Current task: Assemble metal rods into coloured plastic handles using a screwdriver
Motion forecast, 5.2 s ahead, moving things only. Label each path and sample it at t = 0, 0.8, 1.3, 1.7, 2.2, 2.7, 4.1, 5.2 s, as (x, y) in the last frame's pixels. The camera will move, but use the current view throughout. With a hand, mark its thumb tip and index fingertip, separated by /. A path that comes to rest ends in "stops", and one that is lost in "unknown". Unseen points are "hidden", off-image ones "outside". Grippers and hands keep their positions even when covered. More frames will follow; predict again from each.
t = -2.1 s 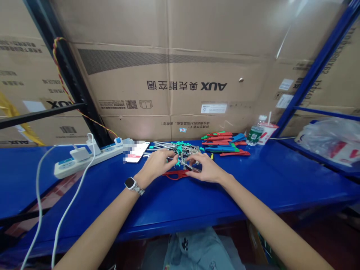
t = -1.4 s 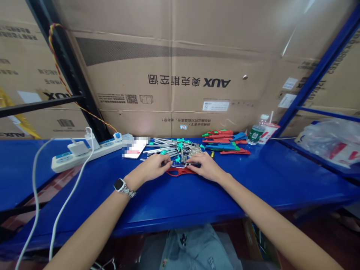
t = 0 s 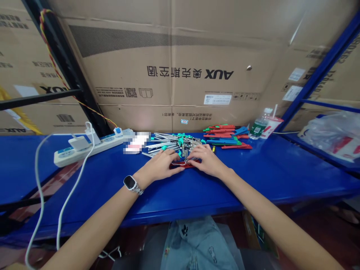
left hand: (184, 168)/(179, 164) (182, 156)/(180, 158) (181, 168)/(179, 164) (182, 172)/(178, 168) (179, 170)/(174, 171) (182, 168)/(184, 168) (184, 169)/(184, 173) (191, 161)/(184, 164)
right hand: (188, 162)/(187, 161) (187, 159)/(186, 157) (186, 165)/(185, 165) (187, 165)/(183, 166) (187, 168)/(183, 168) (187, 168)/(183, 167) (190, 165)/(189, 160) (190, 159)/(184, 155)

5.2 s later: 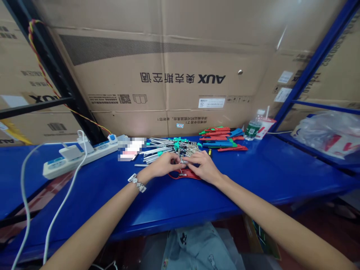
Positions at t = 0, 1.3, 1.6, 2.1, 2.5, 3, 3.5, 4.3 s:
left hand: (187, 165)/(180, 169) (181, 176)/(175, 170) (181, 176)/(176, 169) (182, 175)/(174, 171) (173, 167)/(176, 169) (168, 168)/(173, 170) (183, 175)/(183, 169) (183, 172)/(182, 169)
right hand: (187, 163)/(181, 160) (190, 171)/(185, 168) (189, 172)/(183, 166) (191, 171)/(184, 169) (188, 170)/(185, 170) (189, 170)/(184, 170) (188, 170)/(183, 170) (190, 169)/(185, 167)

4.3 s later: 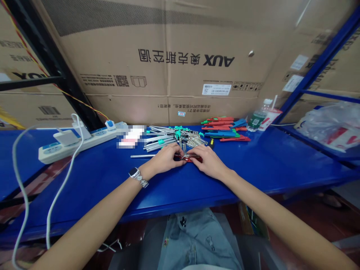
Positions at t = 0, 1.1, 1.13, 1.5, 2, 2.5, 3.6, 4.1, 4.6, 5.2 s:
right hand: (191, 158)/(186, 156) (190, 160)/(184, 155) (190, 160)/(184, 155) (191, 159)/(184, 154) (192, 159)/(184, 155) (191, 160)/(184, 156) (191, 159)/(184, 156) (192, 160)/(184, 156) (190, 163)/(185, 153) (186, 165)/(183, 155)

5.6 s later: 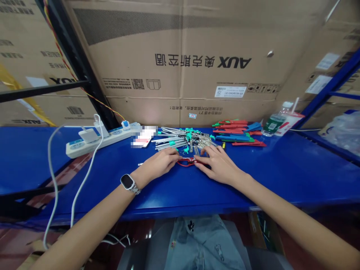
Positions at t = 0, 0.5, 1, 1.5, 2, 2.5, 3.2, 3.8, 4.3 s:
silver metal rod: (142, 164) (142, 164) (142, 164) (142, 164) (142, 164) (142, 164) (142, 164) (162, 158) (161, 159)
right hand: (196, 163)/(193, 158) (189, 163)/(185, 161) (190, 167)/(187, 162) (189, 167)/(187, 161) (192, 163)/(187, 159) (193, 157)/(191, 160) (193, 168)/(188, 160) stops

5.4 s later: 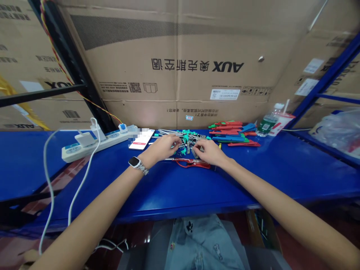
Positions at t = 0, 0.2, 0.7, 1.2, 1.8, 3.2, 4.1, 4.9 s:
left hand: (178, 145)/(180, 147) (178, 147)/(181, 148) (171, 152)/(176, 151) (175, 151)/(180, 151) (186, 151)/(189, 145) (190, 153)/(187, 155) (190, 156)/(193, 148) (186, 153)/(189, 147)
right hand: (194, 148)/(195, 153) (192, 147)/(192, 151) (192, 151)/(191, 154) (186, 153)/(183, 152) (186, 149)/(186, 152) (187, 145)/(187, 149) (187, 147)/(187, 144) (189, 146)/(193, 149)

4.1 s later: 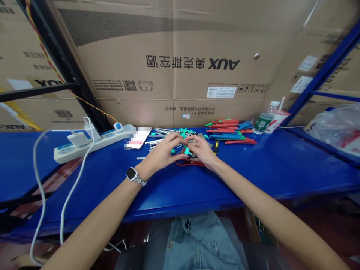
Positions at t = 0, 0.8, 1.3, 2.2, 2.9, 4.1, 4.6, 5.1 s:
red plastic handle: (192, 163) (192, 163) (188, 162) (186, 163) (183, 163) (184, 163) (190, 160) (190, 160)
small green plastic clip: (187, 151) (184, 148) (180, 157) (183, 161) (184, 161) (182, 159) (185, 160) (185, 160)
left hand: (187, 155)/(189, 146) (183, 151)/(186, 145) (177, 156)/(182, 156) (180, 160)/(183, 161) (179, 165)/(180, 164) (178, 165)/(179, 166) (180, 151)/(179, 154) (211, 139)/(210, 141)
right hand: (184, 145)/(184, 142) (186, 145)/(190, 148) (189, 156)/(189, 156) (188, 159)/(188, 157) (183, 161)/(184, 161) (186, 169)/(182, 160) (199, 154)/(195, 154) (234, 144)/(226, 142)

